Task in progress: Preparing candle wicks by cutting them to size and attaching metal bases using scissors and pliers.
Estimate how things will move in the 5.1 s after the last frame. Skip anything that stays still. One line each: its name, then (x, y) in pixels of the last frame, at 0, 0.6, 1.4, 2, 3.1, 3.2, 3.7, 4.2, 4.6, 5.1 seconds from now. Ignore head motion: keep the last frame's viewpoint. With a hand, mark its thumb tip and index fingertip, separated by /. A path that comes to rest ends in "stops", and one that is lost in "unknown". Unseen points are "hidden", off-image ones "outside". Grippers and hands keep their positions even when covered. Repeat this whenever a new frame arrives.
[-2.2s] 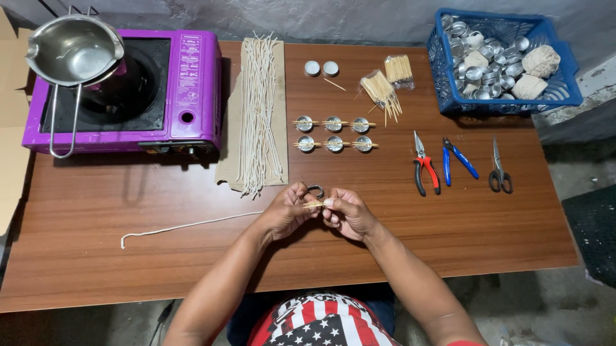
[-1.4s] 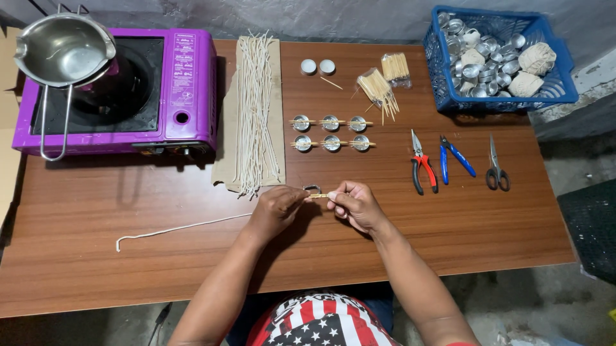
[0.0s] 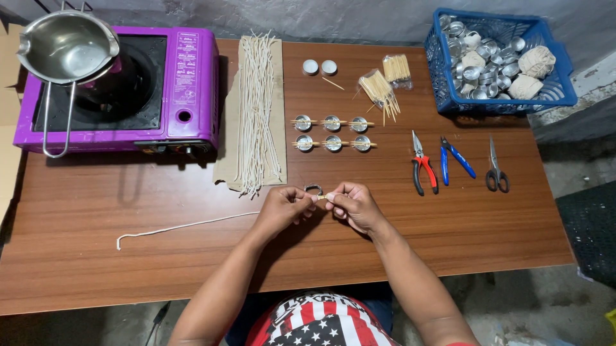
toothpick pair holding a short wick: (321, 197) (320, 197) (316, 194) (316, 190) (308, 178) (304, 175) (294, 165) stops
aluminium tealight cup: hidden hidden hidden hidden (489, 71) (492, 74) (369, 140) (304, 178) (308, 165) (303, 163)
left hand: (312, 201)/(313, 200) (308, 198)/(309, 199) (302, 195)/(302, 197) (303, 190)/(301, 197) (294, 180)/(295, 182) (292, 178)/(293, 179) (280, 174)/(283, 176) stops
right hand: (329, 198)/(330, 198) (330, 196)/(331, 197) (376, 158)/(377, 151) (477, 80)/(479, 75) (476, 72)/(481, 72) (478, 72)/(485, 73) (364, 152)/(375, 133) (302, 189)/(307, 165) (304, 175)/(310, 152) (299, 174)/(309, 150)

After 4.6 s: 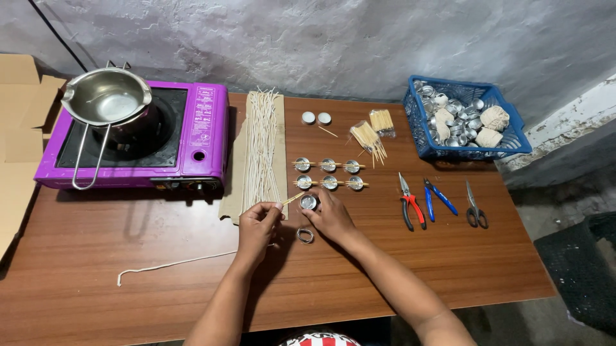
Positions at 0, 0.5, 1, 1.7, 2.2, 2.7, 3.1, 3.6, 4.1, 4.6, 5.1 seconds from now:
toothpick pair holding a short wick: (293, 198) (295, 200) (297, 201) (303, 203) stops
small grey ring: (304, 235) (304, 235) (304, 235) (304, 235) (304, 235) (304, 235) (304, 235) (304, 235) (305, 235) (305, 242) (309, 251)
left hand: (282, 207)/(282, 209) (283, 207)/(284, 209) (284, 208)/(284, 210) (291, 205)/(293, 210) (289, 201)/(290, 203) (280, 207)/(281, 206) (281, 209)/(282, 209) (277, 206)/(277, 206) (265, 248)/(264, 240) (260, 252)/(262, 247) (264, 249)/(260, 248)
right hand: (304, 212)/(310, 191) (300, 211)/(309, 189) (315, 204)/(314, 198) (317, 204)/(316, 206) (321, 200)/(320, 198) (318, 201)/(319, 198) (319, 200)/(319, 199) (320, 201)/(319, 201) (310, 241)/(309, 221) (306, 251)/(306, 235) (314, 261)/(312, 243)

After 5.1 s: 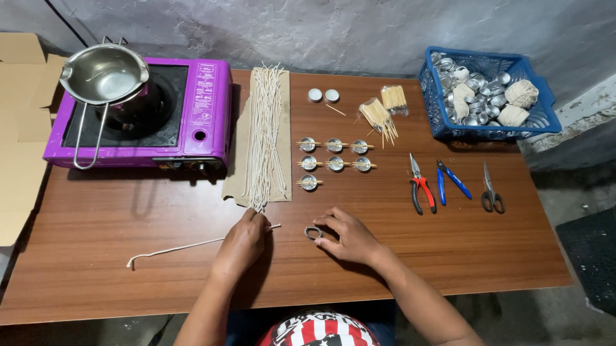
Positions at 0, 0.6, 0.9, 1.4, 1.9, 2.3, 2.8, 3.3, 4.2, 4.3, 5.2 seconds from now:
long white wick string: (200, 243) (221, 245) (221, 241) (219, 234) (217, 234) (217, 234) stops
black-handled scissors: (490, 191) (490, 191) (490, 191) (491, 190) (494, 195) (497, 198) (426, 190) (308, 253) (296, 245) stops
left hand: (267, 229)/(263, 228) (287, 226)/(286, 221) (285, 221)/(283, 217) (286, 217)/(284, 213) (284, 217)/(282, 214) (285, 217)/(282, 216) (282, 217)/(281, 216) (281, 220)/(279, 219) (282, 223)/(278, 225) stops
right hand: (317, 243)/(316, 224) (345, 232)/(342, 221) (443, 190)/(438, 182) (493, 197)/(492, 191) (488, 204)/(500, 198) (487, 206)/(494, 207) (420, 207)/(426, 194) (310, 271)/(309, 261) (298, 259)/(296, 251) stops

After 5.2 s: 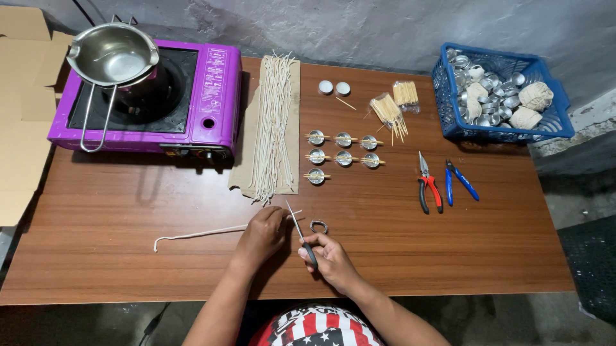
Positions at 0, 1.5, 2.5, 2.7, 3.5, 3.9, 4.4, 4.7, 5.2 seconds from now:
long white wick string: (222, 230) (223, 232) (211, 213) stops
black-handled scissors: (302, 240) (303, 239) (447, 191) (498, 191) (489, 186) stops
left hand: (285, 220)/(286, 219) (286, 219)/(288, 218) (282, 221)/(280, 215) (279, 217)/(295, 199) (286, 221)/(292, 214) (299, 218)/(300, 213) (297, 212)/(297, 208) stops
right hand: (301, 251)/(300, 245) (299, 247)/(303, 244) (438, 212)/(448, 190) (493, 206)/(503, 194) (492, 193)/(492, 189) (451, 163)/(453, 160) (397, 131)/(399, 129) stops

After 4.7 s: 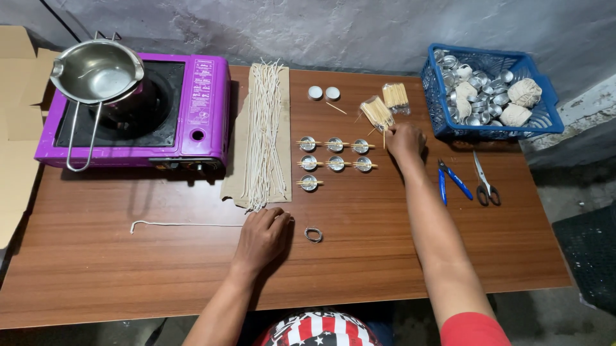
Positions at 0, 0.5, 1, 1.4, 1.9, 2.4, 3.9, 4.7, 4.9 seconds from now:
short snippet of white wick: hidden hidden hidden (290, 221) (304, 213) (315, 200) (310, 198) stops
pair of wooden toothpicks: hidden hidden (390, 135) (388, 137) (381, 151) (319, 205) (314, 202) stops
left hand: (289, 220)/(289, 216) (287, 221)/(290, 217) (288, 220)/(290, 217) (287, 220)/(288, 217) (301, 217)/(304, 211) (319, 201)/(316, 195) (312, 198)/(309, 190) (311, 199)/(305, 184) (310, 198)/(304, 185)
right hand: (388, 134)/(389, 130) (392, 135)/(390, 134) (391, 143)/(390, 144) (387, 144)/(390, 145) (385, 165)/(385, 164) (323, 213)/(327, 208) (319, 213)/(319, 204) (320, 210)/(319, 204) (321, 208)/(319, 203)

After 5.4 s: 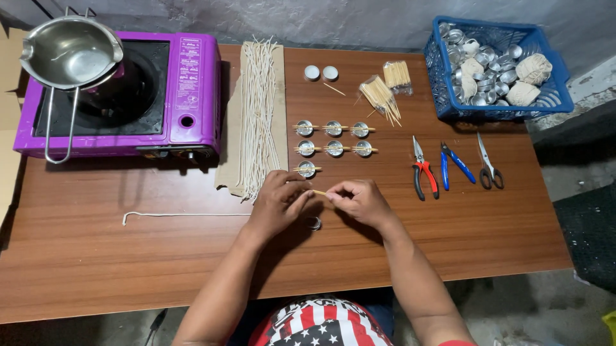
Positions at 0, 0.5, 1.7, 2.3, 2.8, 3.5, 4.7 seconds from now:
pair of wooden toothpicks: (320, 193) (301, 187) (308, 189) (312, 194) (307, 185) (310, 188) (317, 217)
left hand: (310, 192)/(311, 187) (287, 194)/(288, 189) (297, 194)/(300, 193) (304, 198)/(305, 196) (300, 190)/(301, 187) (303, 192)/(303, 190) (311, 223)/(314, 221)
right hand: (328, 197)/(327, 194) (310, 201)/(312, 189) (315, 189)/(314, 184) (320, 188)/(320, 186) (312, 197)/(311, 192) (309, 203)/(307, 196) (315, 208)/(313, 207)

